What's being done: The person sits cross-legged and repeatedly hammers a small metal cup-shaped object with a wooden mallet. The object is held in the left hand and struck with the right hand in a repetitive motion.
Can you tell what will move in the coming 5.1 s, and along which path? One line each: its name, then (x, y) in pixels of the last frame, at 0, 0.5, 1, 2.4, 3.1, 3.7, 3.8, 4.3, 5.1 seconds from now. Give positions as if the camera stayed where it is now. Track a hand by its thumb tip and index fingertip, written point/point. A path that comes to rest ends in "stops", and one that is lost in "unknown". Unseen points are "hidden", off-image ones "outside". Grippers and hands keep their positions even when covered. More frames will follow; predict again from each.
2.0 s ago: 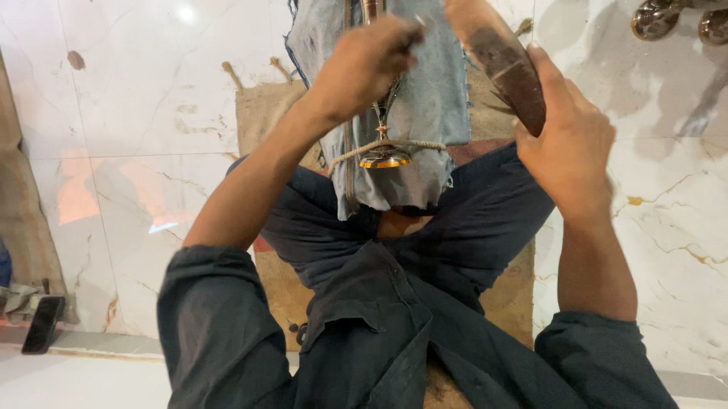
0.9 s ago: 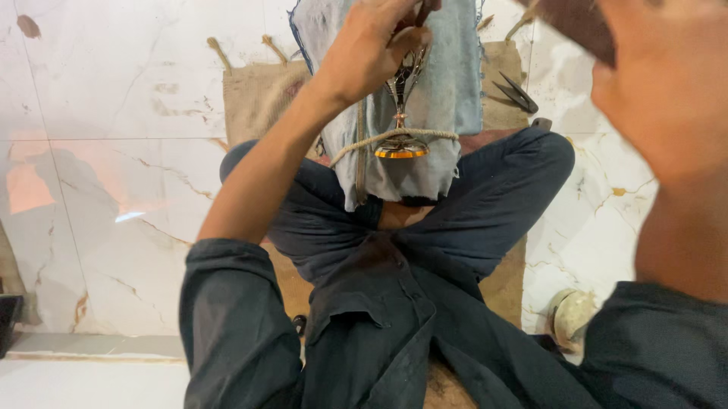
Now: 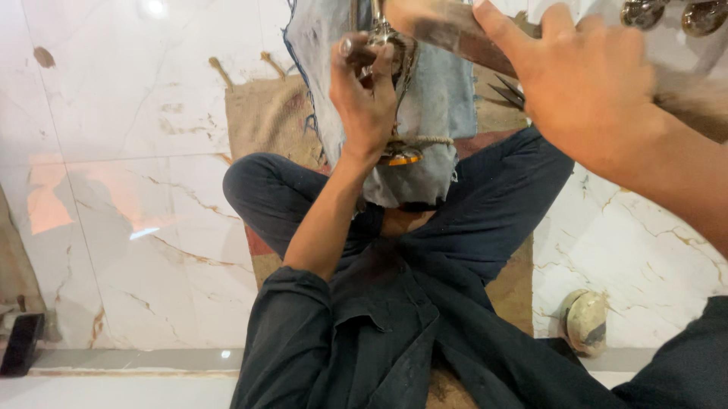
wooden mallet stick: (523, 57) outside (598, 17) (509, 138) (603, 68) outside outside (502, 96) (463, 260)
small metal chisel: (359, 57) (378, 41) (422, 23) (468, 69) (465, 25) (393, 6) (393, 7) (238, 38) (250, 88)
engraved metal vase: (398, 75) (398, 75) (398, 75) (398, 75) (398, 75) (398, 75) (398, 75) (398, 75) (382, 66)
left hand: (386, 50)/(367, 40) (401, 43)/(389, 37) (424, 48)/(427, 14) (435, 78)/(462, 68) (438, 51)/(467, 18) (409, 30)/outside (407, 31)/outside (262, 37)/(239, 24) (265, 80)/(251, 74)
right hand: (547, 56)/(481, 9) (523, 28)/outside (574, 56)/outside (478, 162)/(540, 132) (523, 114)/(593, 63) (540, 2)/outside outside (513, 139)/(528, 71) (415, 158)/(407, 151)

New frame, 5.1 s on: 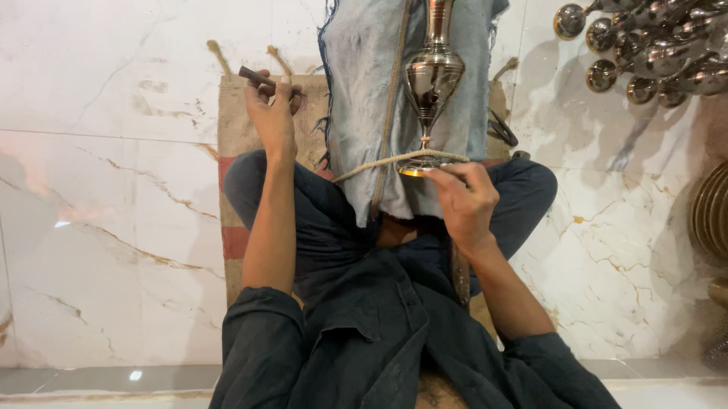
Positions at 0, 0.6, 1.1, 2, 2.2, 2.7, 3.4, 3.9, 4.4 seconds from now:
wooden mallet stick: (460, 270) (460, 270) (463, 245) (626, 68) (636, 91) (589, 106) (609, 31) (453, 12) hidden
small metal chisel: (264, 81) (269, 78) (433, 26) (481, 35) (488, 41) (491, 43) (448, 24) (395, 45) (433, 24)
left hand: (283, 76)/(266, 67) (292, 75)/(271, 63) (442, 56)/(435, 5) (469, 64)/(485, 30) (470, 69)/(498, 30) (473, 67)/(505, 30) (449, 55)/(456, 14) (422, 57)/(407, 42) (446, 46)/(440, 1)
right hand: (434, 175)/(430, 168) (444, 173)/(446, 166) (451, 262)/(476, 222) (594, 105)/(648, 40) (576, 126)/(645, 60) (560, 147)/(623, 93) (599, 70)/(635, 5) (583, 78)/(600, 29) (597, 77)/(619, 33)

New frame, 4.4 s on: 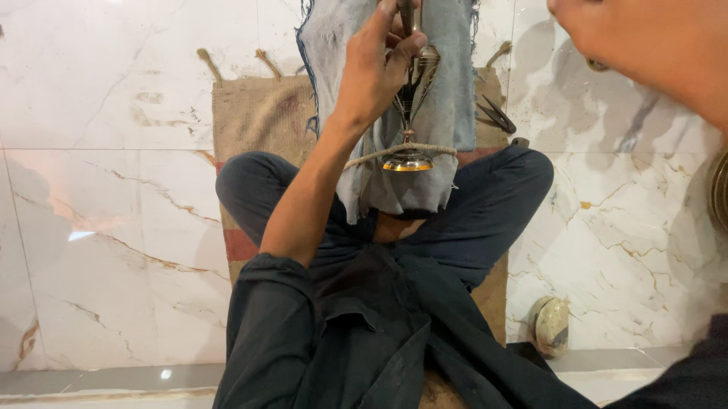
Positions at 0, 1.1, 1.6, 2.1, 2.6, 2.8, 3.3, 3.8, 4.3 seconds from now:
wooden mallet stick: hidden (552, 21) (594, 79) (564, 109) (528, 91) (541, 38) (514, 38) (563, 56) (619, 77)
small metal chisel: (406, 16) (412, 27) (462, 29) (472, 46) (420, 32) (418, 34) (388, 47) (410, 41) (450, 40)
left hand: (422, 37)/outside (427, 44)/(414, 8) (449, 51)/(468, 20) (446, 69)/(472, 40) (430, 50)/(418, 32) (426, 55)/(421, 32) (412, 60)/(396, 38) (423, 52)/(411, 35) (445, 59)/(454, 36)
right hand: (576, 57)/(594, 10) (574, 68)/(597, 34) (554, 108)/(603, 48) (519, 138)/(585, 86) (529, 124)/(542, 60) (581, 68)/(603, 12) (561, 85)/(572, 60) (577, 90)/(596, 68) (575, 99)/(616, 40)

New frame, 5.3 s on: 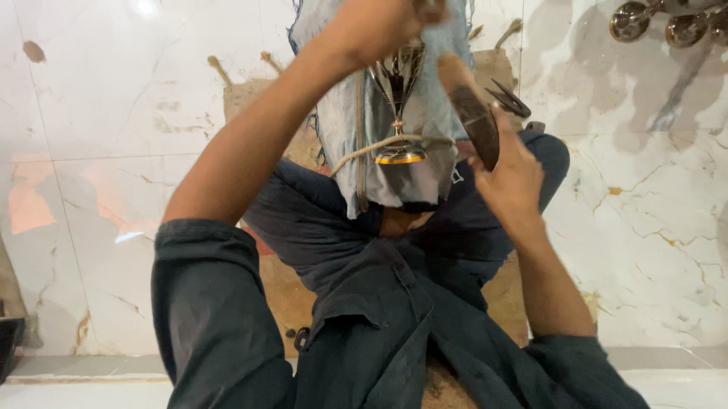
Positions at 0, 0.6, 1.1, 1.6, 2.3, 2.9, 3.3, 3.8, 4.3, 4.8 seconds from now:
wooden mallet stick: (475, 119) (523, 106) (508, 141) (514, 129) (606, 28) (481, 102) (537, 123) (507, 140) (580, 84) (574, 20)
small metal chisel: (430, 11) (480, 41) (475, 68) (475, 29) (425, 18) (469, 29) (474, 56) (470, 67) (458, 27) (430, 10)
left hand: (429, 14)/(420, 6) (454, 49)/(476, 31) (444, 76)/(463, 68) (446, 52)/(477, 21) (428, 35)/(418, 18) (446, 49)/(455, 27) (450, 68)/(479, 50) (442, 78)/(463, 66) (439, 50)/(469, 12) (425, 39)/(432, 2)
right hand: (475, 163)/(500, 108) (492, 140)/(550, 90) (465, 171)/(512, 126) (480, 158)/(542, 115) (582, 64)/(605, 26) (493, 149)/(495, 82) (486, 151)/(538, 109) (469, 166)/(523, 128) (521, 116)/(599, 51) (568, 58)/outside

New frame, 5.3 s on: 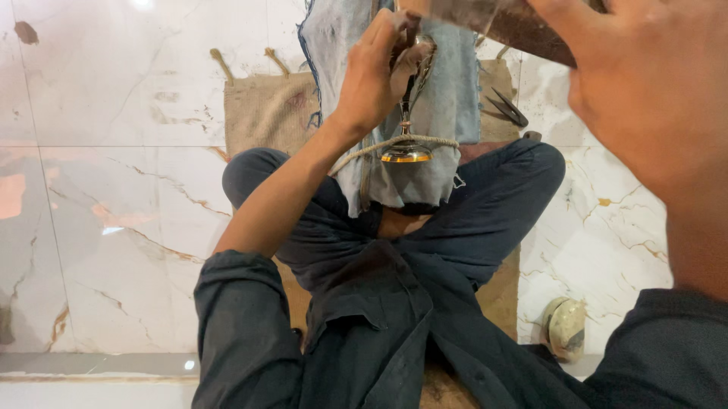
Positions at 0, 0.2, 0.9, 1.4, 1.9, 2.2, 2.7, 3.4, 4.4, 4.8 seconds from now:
wooden mallet stick: (529, 32) (538, 50) (542, 131) (557, 91) (572, 35) (472, 46) (534, 94) (564, 123) (491, 53) (495, 84)
small metal chisel: (406, 30) (447, 19) (480, 66) (466, 37) (407, 33) (395, 59) (461, 29) (475, 67) (395, 58) (382, 88)
left hand: (423, 44)/(411, 20) (447, 43)/(445, 14) (451, 77)/(485, 61) (446, 65)/(478, 29) (423, 57)/(417, 21) (416, 64)/(401, 52) (444, 55)/(462, 15) (448, 82)/(484, 52) (415, 70)/(403, 55) (408, 74)/(397, 64)
right hand: (584, 71)/(560, 5) (542, 90)/(550, 20) (495, 155)/(552, 120) (538, 129)/(600, 68) (564, 60)/outside (550, 59)/(483, 9) (543, 128)/(533, 59) (509, 151)/(585, 116) (554, 60)/(482, 25) (533, 76)/(474, 56)

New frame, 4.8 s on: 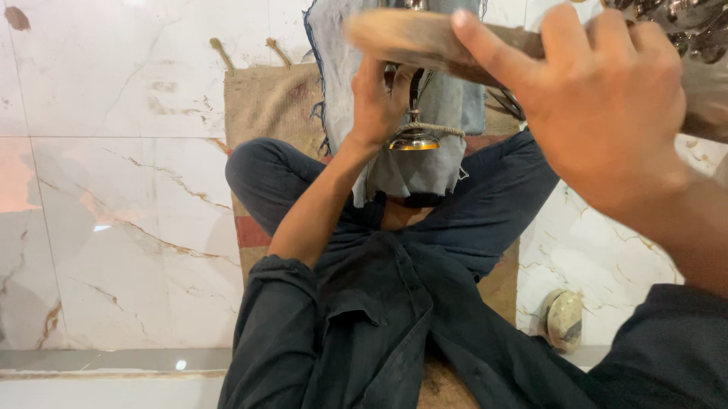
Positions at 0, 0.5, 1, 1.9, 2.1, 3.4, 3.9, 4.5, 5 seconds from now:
wooden mallet stick: (512, 62) (560, 60) (581, 102) (525, 60) (533, 55) (510, 98) (618, 64) (565, 113) (531, 132)
small metal chisel: (389, 75) (461, 28) (477, 55) (407, 52) (395, 59) (434, 25) (436, 37) (465, 56) (462, 44)
left hand: (414, 61)/(404, 51) (450, 54)/(469, 13) (453, 73)/(492, 45) (424, 64)/(418, 42) (416, 62)/(405, 48) (441, 47)/(437, 1) (437, 62)/(444, 24) (445, 77)/(478, 47) (455, 70)/(475, 40)
right hand: (550, 54)/(492, 33) (539, 96)/(589, 35) (526, 129)/(602, 102) (574, 65)/(521, 25) (563, 46)/(495, 17) (508, 138)/(552, 77) (566, 99)/(634, 22) (523, 153)/(569, 96) (498, 170)/(561, 130)

